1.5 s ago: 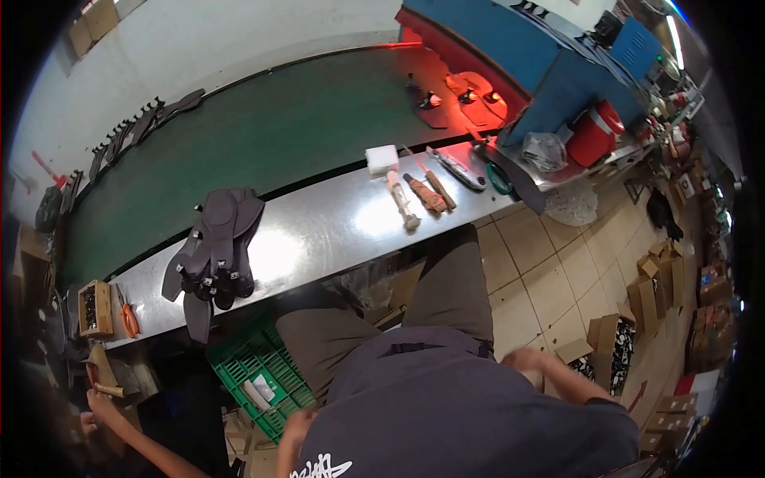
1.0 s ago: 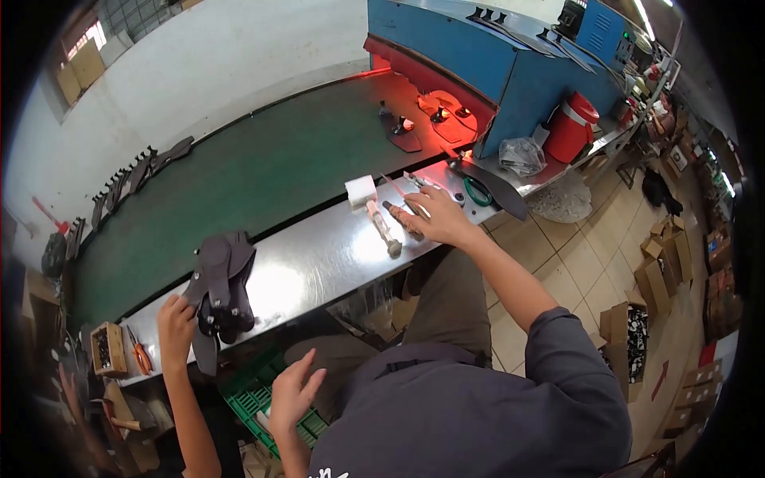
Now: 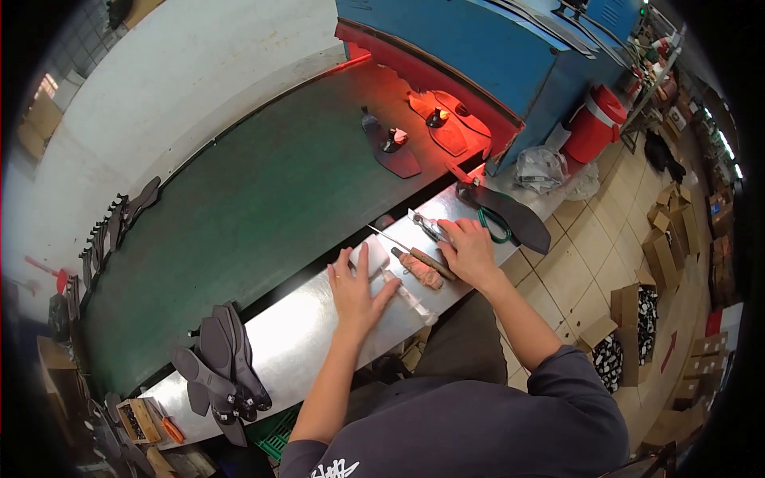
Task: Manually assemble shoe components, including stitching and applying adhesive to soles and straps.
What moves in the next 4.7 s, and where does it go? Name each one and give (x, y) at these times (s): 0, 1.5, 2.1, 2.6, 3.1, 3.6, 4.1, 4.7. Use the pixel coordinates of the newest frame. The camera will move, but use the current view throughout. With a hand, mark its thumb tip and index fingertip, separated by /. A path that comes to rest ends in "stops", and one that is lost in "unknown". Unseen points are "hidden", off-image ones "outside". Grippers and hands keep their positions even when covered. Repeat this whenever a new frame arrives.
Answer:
black high-heeled shoe sole: (594, 31) (574, 5) (302, 350) (320, 373) (331, 367) (328, 354) (351, 360) (333, 350)
left hand: (398, 282)/(365, 247) (350, 262)/(338, 245) (276, 321)/(254, 290) (322, 356)/(314, 326) (281, 365)/(289, 321) (282, 353)/(283, 325) (289, 349)/(289, 321) (295, 351)/(290, 327)
right hand: (443, 241)/(442, 223) (586, 4)/(603, 8) (368, 373)/(354, 356) (353, 361)/(337, 335) (355, 365)/(347, 355) (359, 354)/(346, 346) (364, 356)/(356, 352) (362, 362)/(348, 352)

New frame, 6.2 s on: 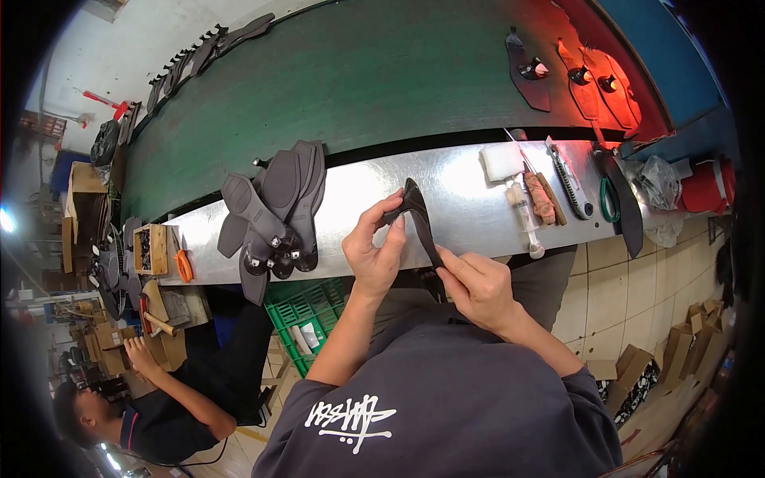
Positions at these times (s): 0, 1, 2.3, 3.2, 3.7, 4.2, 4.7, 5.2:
black high-heeled shoe sole: (426, 234) (427, 232) (423, 233) (435, 245) (438, 260) (441, 245) (413, 212) (443, 226)
wooden-handled awl: (543, 183) (543, 183) (543, 183) (543, 183) (539, 166) (540, 190) (419, 261) (438, 283)
left hand: (401, 219)/(395, 200) (407, 211)/(397, 182) (399, 215)/(396, 202) (383, 194)/(402, 201) (349, 211)/(386, 215) (350, 215)/(383, 223) (317, 228)/(349, 226) (376, 248)/(400, 239)
right hand: (446, 270)/(440, 248) (439, 273)/(436, 247) (441, 274)/(437, 251) (465, 260)/(460, 247) (531, 156)/(533, 148) (533, 184)/(522, 170) (418, 261)/(398, 237) (436, 281)/(415, 265)

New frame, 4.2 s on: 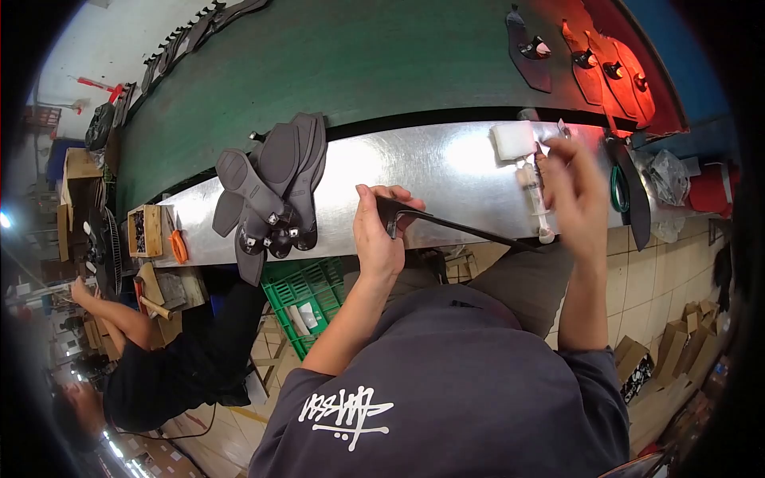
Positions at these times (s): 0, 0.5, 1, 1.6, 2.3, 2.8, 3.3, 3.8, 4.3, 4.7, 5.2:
black high-heeled shoe sole: (452, 225) (423, 188) (453, 205) (458, 196) (468, 204) (414, 170) (393, 176) (378, 178) (377, 176) (406, 172) (437, 184)
wooden-handled awl: (559, 173) (428, 242) (445, 265) (467, 284) (467, 285) (456, 269) (453, 262) (454, 261) (459, 256) (484, 244) (483, 248)
left hand: (355, 190)/(390, 199) (319, 203)/(354, 202) (382, 226)/(406, 216) (419, 226)/(436, 220) (419, 226)/(441, 226) (401, 212)/(424, 202) (414, 211)/(423, 220) (413, 211)/(422, 221) (397, 208)/(420, 222) (413, 204)/(428, 223) (441, 228)/(443, 233)
right hand: (552, 167)/(541, 151) (427, 241)/(406, 215) (444, 263)/(422, 245) (464, 286)/(445, 252) (464, 288)/(443, 258) (455, 274)/(443, 226) (451, 263)/(447, 211) (451, 262)/(447, 213) (455, 252)/(445, 214) (459, 252)/(453, 215) (452, 260)/(454, 242)

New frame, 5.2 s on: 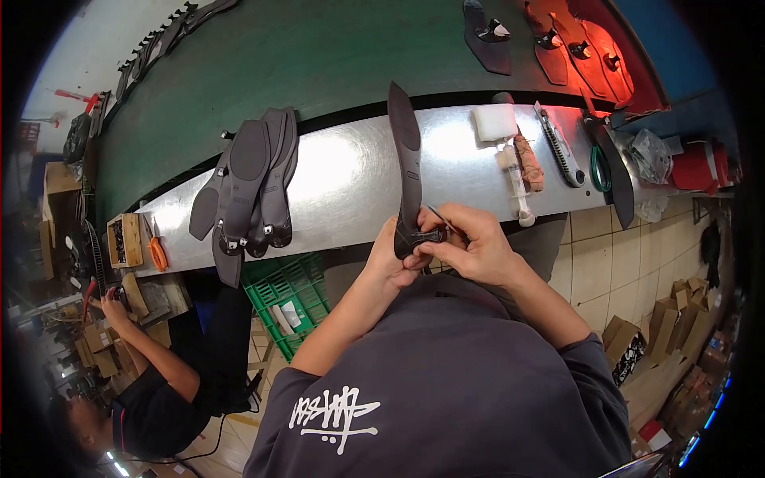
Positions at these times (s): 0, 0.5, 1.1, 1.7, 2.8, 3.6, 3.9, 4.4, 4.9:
black high-heeled shoe sole: (409, 171) (406, 175) (430, 210) (434, 181) (427, 227) (443, 215) (443, 224) (434, 196) (440, 192)
wooden-handled awl: (459, 233) (450, 228) (439, 220) (432, 188) (419, 244) (417, 231) (423, 245) (430, 240) (406, 227)
left hand: (416, 216)/(418, 221) (411, 220)/(416, 228) (403, 201)/(413, 217) (329, 162)/(368, 169) (337, 175)/(371, 196) (352, 182)/(381, 209) (347, 179)/(375, 207) (315, 184)/(359, 187) (307, 194)/(366, 194)
right hand: (429, 247)/(429, 229) (432, 251)/(421, 232) (438, 219)/(410, 175) (420, 190)/(422, 185) (411, 249)/(399, 204) (414, 233)/(405, 213) (417, 246)/(401, 216) (420, 241)/(422, 219) (399, 232)/(401, 228)

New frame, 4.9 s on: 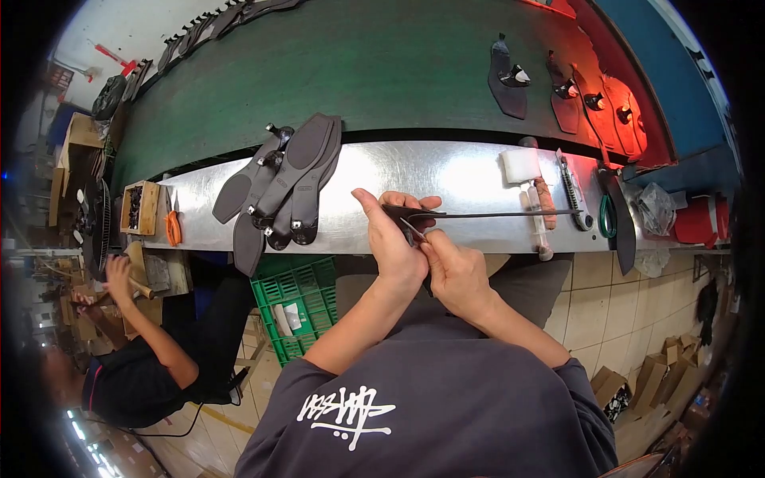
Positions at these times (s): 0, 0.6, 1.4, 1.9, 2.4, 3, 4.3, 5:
black high-heeled shoe sole: (469, 215) (470, 235) (457, 225) (457, 233) (371, 178) (428, 236) (386, 198) (388, 185)
wooden-handled awl: (430, 244) (427, 253) (429, 246) (423, 253) (473, 171) (499, 185) stops
glue syringe: (535, 220) (535, 220) (535, 220) (535, 220) (535, 220) (532, 211) (477, 253) (462, 253)
white foam block: (520, 166) (520, 166) (520, 166) (520, 166) (520, 166) (520, 166) (430, 212) (421, 209)
left hand: (349, 196)/(402, 207) (355, 193)/(398, 212) (348, 197)/(394, 209) (343, 186)/(387, 200) (275, 193)/(296, 196) (416, 268)/(410, 246) (380, 213)/(401, 214) (376, 195)/(399, 202)
right hand: (426, 246)/(428, 243) (426, 259)/(424, 248) (421, 247)/(424, 246) (422, 264)/(423, 257) (465, 174)/(463, 158) (531, 223)/(541, 200) (486, 264)/(482, 234) (479, 279)/(469, 248)

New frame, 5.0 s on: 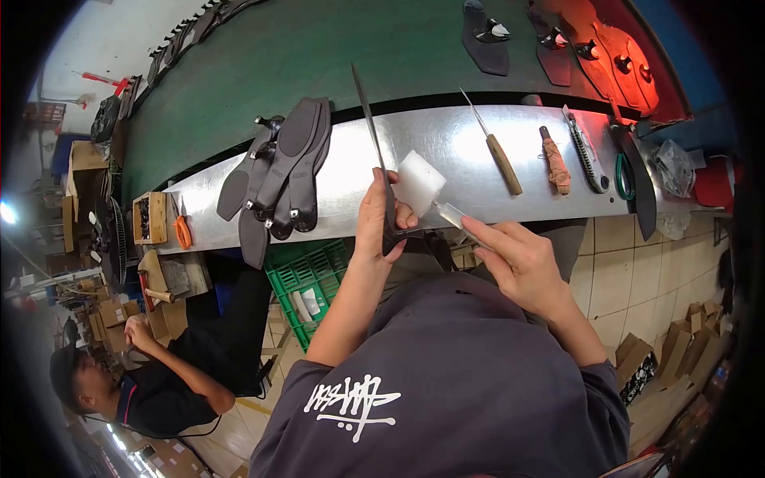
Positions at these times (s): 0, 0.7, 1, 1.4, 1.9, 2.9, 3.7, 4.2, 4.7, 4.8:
black high-heeled shoe sole: (380, 161) (366, 144) (361, 144) (361, 144) (363, 144) (358, 145) (379, 154) (388, 157) (396, 156) (395, 157)
glue syringe: (466, 226) (461, 230) (457, 228) (457, 226) (455, 223) (441, 232) (442, 245) (444, 248) (448, 251) (449, 252)
white foam block: (418, 183) (414, 179) (414, 180) (413, 177) (415, 173) (403, 166) (412, 184) (416, 195) (421, 204) (420, 205)
left hand: (369, 173)/(395, 177) (364, 161)/(394, 169) (367, 167)/(387, 174) (368, 167)/(382, 177) (367, 164)/(384, 176) (350, 154)/(379, 168) (362, 153)/(389, 171) (371, 157)/(394, 177) (379, 161)/(397, 185) (380, 162)/(398, 185)
right hand: (487, 254)/(471, 222) (478, 248)/(460, 219) (472, 240)/(457, 214) (473, 237)/(458, 213) (470, 238)/(458, 216) (460, 252)/(444, 229) (472, 263)/(450, 246) (477, 267)/(451, 253) (481, 271)/(458, 256) (482, 272)/(459, 257)

